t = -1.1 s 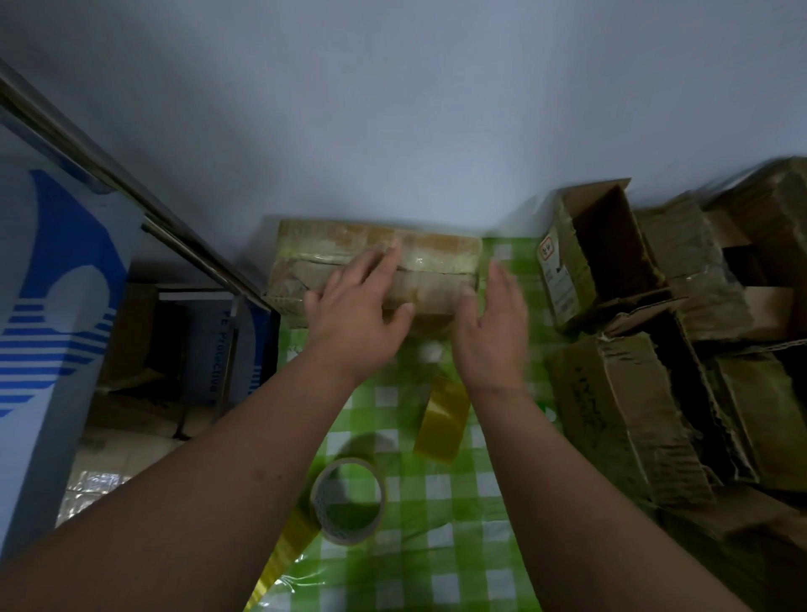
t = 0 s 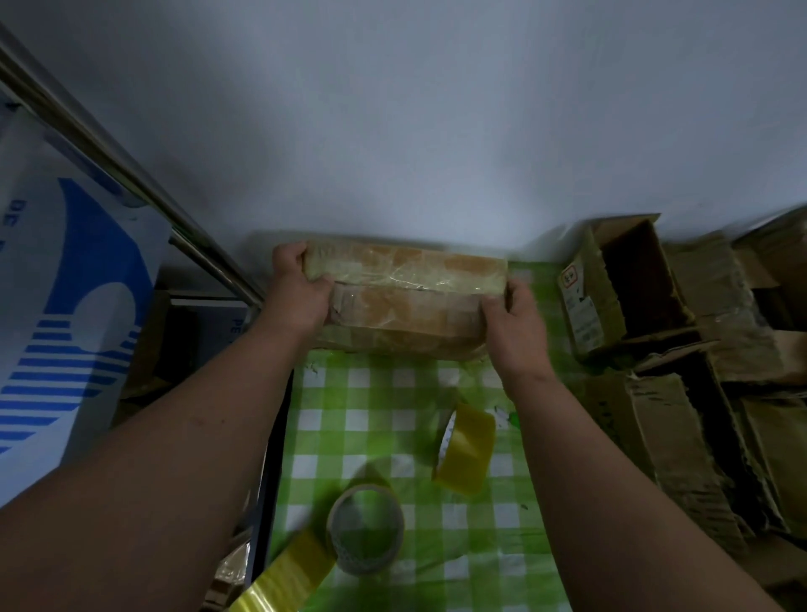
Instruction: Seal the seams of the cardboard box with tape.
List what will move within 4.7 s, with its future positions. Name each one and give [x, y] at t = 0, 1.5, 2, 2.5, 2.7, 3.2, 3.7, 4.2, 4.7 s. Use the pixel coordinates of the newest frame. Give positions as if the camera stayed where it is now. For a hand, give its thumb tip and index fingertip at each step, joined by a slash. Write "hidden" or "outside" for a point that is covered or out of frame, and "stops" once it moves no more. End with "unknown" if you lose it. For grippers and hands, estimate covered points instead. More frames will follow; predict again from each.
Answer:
taped cardboard box with white shipping label: [403, 298] [405, 303] [405, 303] [405, 307] [404, 308] [403, 324] [411, 307] [419, 305] [397, 331]
left hand: [322, 276]/[300, 244] [397, 304]/[359, 249] [394, 303]/[391, 258] [350, 274]/[309, 238] [341, 269]/[302, 232] [312, 264]/[319, 270] [303, 295]/[298, 286] [289, 278]/[324, 292] [340, 333]/[332, 325]
right hand: [487, 294]/[496, 275] [450, 291]/[476, 247] [419, 310]/[441, 262] [472, 291]/[493, 277] [495, 287]/[502, 275] [503, 292]/[481, 306] [532, 284]/[505, 303] [529, 353]/[517, 324] [480, 341]/[505, 326]

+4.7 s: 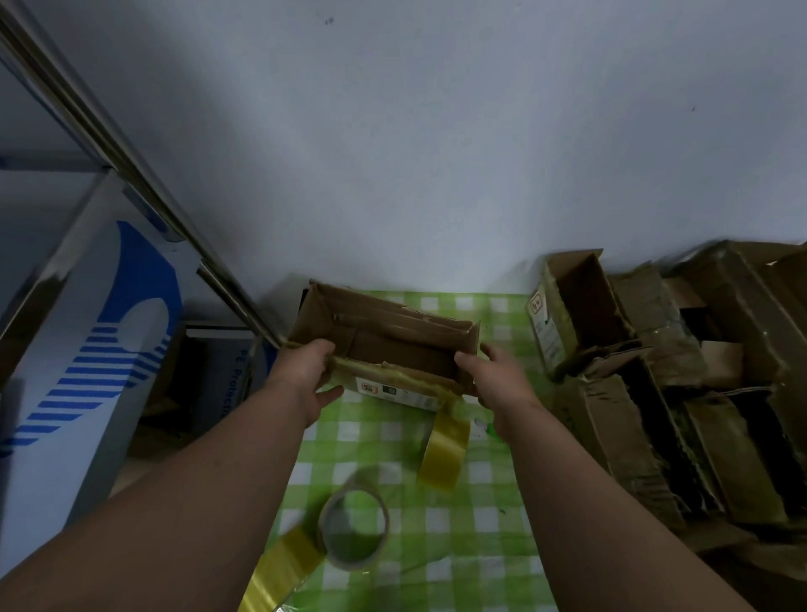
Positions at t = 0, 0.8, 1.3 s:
taped cardboard box with white shipping label: [385, 346] [425, 326] [456, 295]
left hand: [335, 347]/[329, 342] [358, 346]/[345, 332] [388, 307]/[382, 295]
right hand: [454, 352]/[478, 342] [493, 346]/[502, 330] [510, 306]/[539, 291]

